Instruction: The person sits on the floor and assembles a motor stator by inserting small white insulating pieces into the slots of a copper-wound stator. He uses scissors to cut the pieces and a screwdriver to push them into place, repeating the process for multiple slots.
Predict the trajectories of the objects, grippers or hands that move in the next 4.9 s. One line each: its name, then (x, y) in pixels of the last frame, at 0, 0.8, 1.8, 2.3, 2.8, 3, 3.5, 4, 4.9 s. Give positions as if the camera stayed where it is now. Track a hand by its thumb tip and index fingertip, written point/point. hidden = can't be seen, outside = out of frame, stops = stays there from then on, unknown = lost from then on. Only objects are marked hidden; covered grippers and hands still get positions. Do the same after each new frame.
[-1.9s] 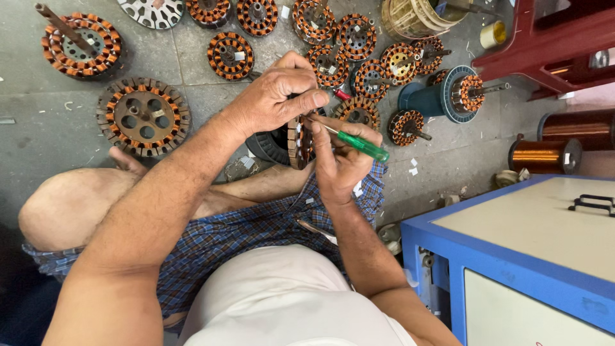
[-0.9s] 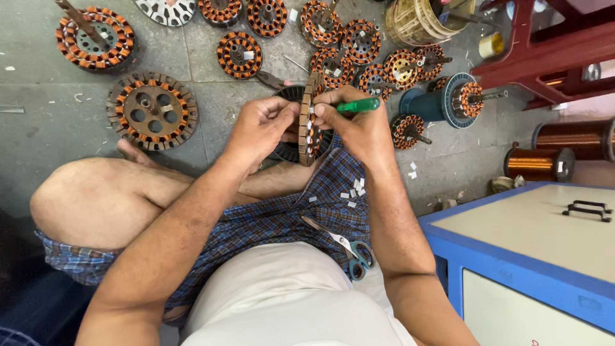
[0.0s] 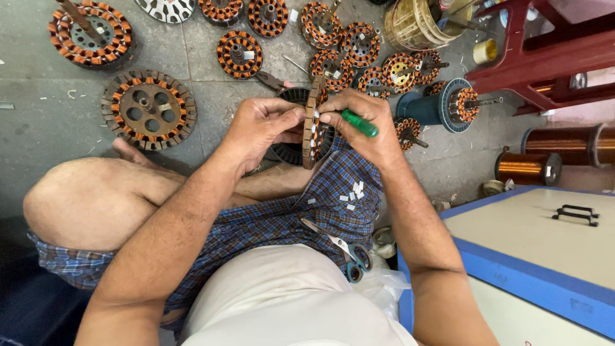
large copper-wound stator with shaft: (312, 121) (314, 123) (323, 125) (324, 120) (325, 121) (323, 121) (321, 119) stops
green-handled screwdriver: (350, 118) (351, 113) (379, 125) (377, 135) (377, 136) (376, 135) (370, 135) (375, 124) (368, 129)
left hand: (298, 112)/(306, 112) (299, 111)/(306, 112) (303, 143)/(327, 109) (304, 141)/(329, 106) (309, 144)/(330, 107) (308, 143)/(328, 107) (306, 141)/(325, 105) (306, 141)/(326, 100) (304, 139)/(322, 101)
right hand: (321, 118)/(325, 110) (321, 115)/(324, 108) (349, 122)/(370, 115) (349, 125)/(372, 124) (350, 125)/(377, 124) (347, 125)/(374, 123) (342, 123)/(365, 123) (347, 115)/(378, 112) (340, 117)/(366, 117)

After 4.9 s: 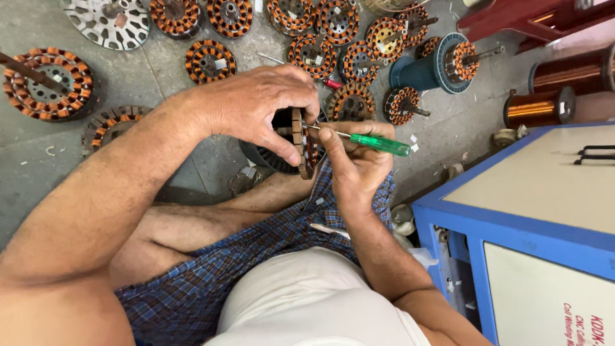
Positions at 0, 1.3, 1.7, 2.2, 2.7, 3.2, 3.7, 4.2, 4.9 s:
large copper-wound stator with shaft: (303, 138) (297, 135) (299, 130) (316, 136) (319, 138) (319, 134) (318, 138) (314, 140) (308, 143)
green-handled screwdriver: (358, 139) (335, 125) (344, 122) (355, 141) (355, 140) (357, 139) (346, 138) (373, 150) (373, 152)
left hand: (292, 165)/(304, 120) (297, 182)/(304, 70) (297, 178)/(299, 63) (317, 191)/(330, 88) (323, 184)/(335, 96) (324, 187)/(336, 98) (314, 161)/(334, 97) (303, 155)/(324, 102) (297, 163)/(301, 107)
right hand: (327, 132)/(354, 127) (303, 129)/(304, 122) (312, 125)/(312, 117) (328, 146)/(333, 137) (326, 149)/(336, 143) (328, 149)/(336, 145) (324, 149)/(329, 140) (356, 153)/(354, 135) (353, 156)/(361, 144)

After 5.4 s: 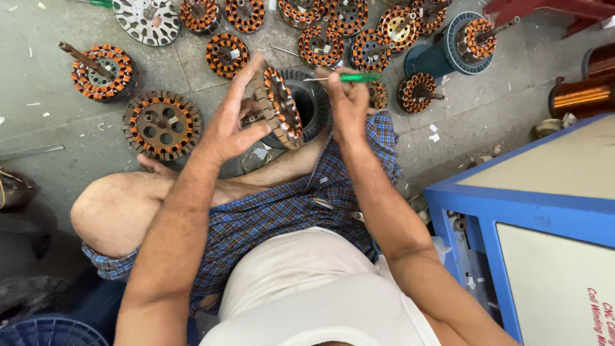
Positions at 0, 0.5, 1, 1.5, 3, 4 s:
large copper-wound stator with shaft: (280, 107) (262, 115) (262, 114) (259, 116) (245, 127) (240, 129)
green-handled screwdriver: (345, 78) (329, 92) (318, 125) (323, 129) (292, 124) (269, 123)
left hand: (267, 130)/(258, 59) (259, 136)/(249, 69) (259, 133)/(249, 70) (255, 135)/(247, 72) (257, 182)/(214, 85) (254, 174)/(226, 143)
right hand: (331, 73)/(336, 69) (310, 94)/(314, 86) (293, 128)/(313, 115) (291, 130)/(311, 124) (264, 132)/(270, 106) (243, 135)/(248, 114)

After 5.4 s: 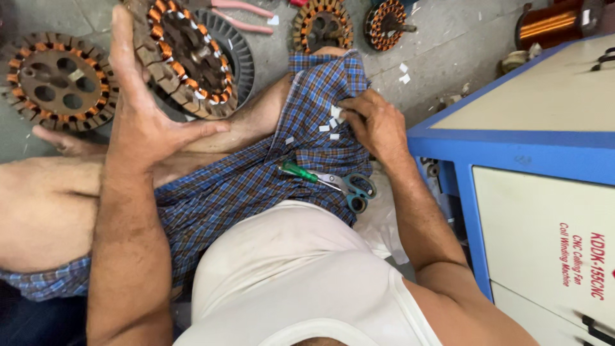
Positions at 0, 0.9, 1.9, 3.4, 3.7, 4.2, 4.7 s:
large copper-wound stator with shaft: (184, 58) (193, 67) stops
small white insulating piece: (337, 111) (312, 170) (307, 160) (294, 126) (292, 130) (281, 146) (242, 112)
left hand: (227, 136)/(116, 27) (306, 175)/(308, 171) (308, 161)/(308, 155) (291, 134)/(290, 124) (291, 136)/(289, 126) (276, 151)/(274, 145) (212, 121)/(157, 70)
right hand: (343, 115)/(342, 104) (324, 172)/(319, 166) (349, 202)/(343, 183) (322, 228)/(320, 168) (321, 223)/(320, 160) (342, 194)/(317, 163) (254, 122)/(245, 108)

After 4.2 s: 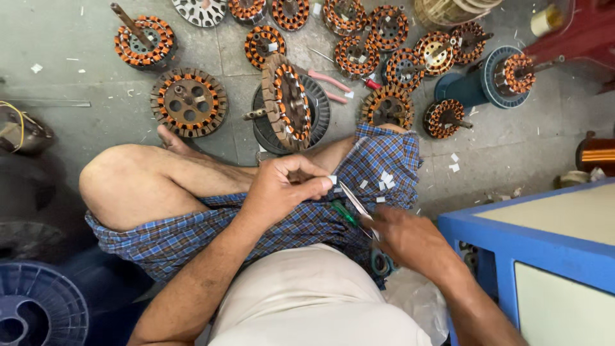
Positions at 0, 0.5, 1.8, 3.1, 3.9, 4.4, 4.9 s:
large copper-wound stator with shaft: (287, 102) (287, 102) (296, 93) (293, 96) stops
small white insulating piece: (332, 180) (311, 141) (311, 112) (301, 111) stops
left hand: (327, 182)/(326, 177) (286, 141)/(264, 92) (298, 123)/(287, 44) (284, 112)/(281, 48) (285, 114)/(281, 49) (290, 132)/(281, 49) (294, 141)/(284, 48)
right hand: (374, 245)/(358, 207) (318, 152)/(316, 138) (314, 122)/(317, 110) (309, 121)/(308, 107) (310, 118)/(307, 109) (302, 120)/(302, 110) (313, 120)/(311, 109)

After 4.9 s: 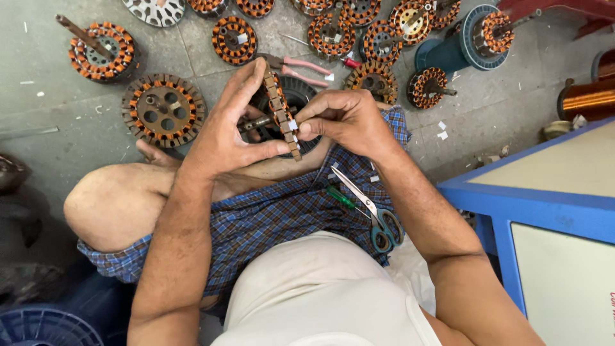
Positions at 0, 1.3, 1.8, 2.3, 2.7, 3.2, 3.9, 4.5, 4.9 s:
green-handled screwdriver: (351, 205) (351, 205) (326, 195) (329, 203) (360, 147) (332, 136) (330, 118) (333, 117) (358, 133)
left hand: (288, 154)/(263, 61) (287, 160)/(265, 68) (290, 159)/(260, 77) (286, 164)/(275, 81) (273, 140)/(271, 79) (274, 131)/(272, 76) (270, 134)/(267, 80) (271, 137)/(267, 84) (279, 154)/(270, 77)
right hand: (303, 129)/(300, 118) (299, 129)/(301, 103) (332, 207)/(331, 200) (337, 212)/(340, 194) (353, 157)/(360, 135) (310, 136)/(322, 129) (301, 128)/(324, 113) (300, 127)/(318, 121) (318, 131)/(341, 122)

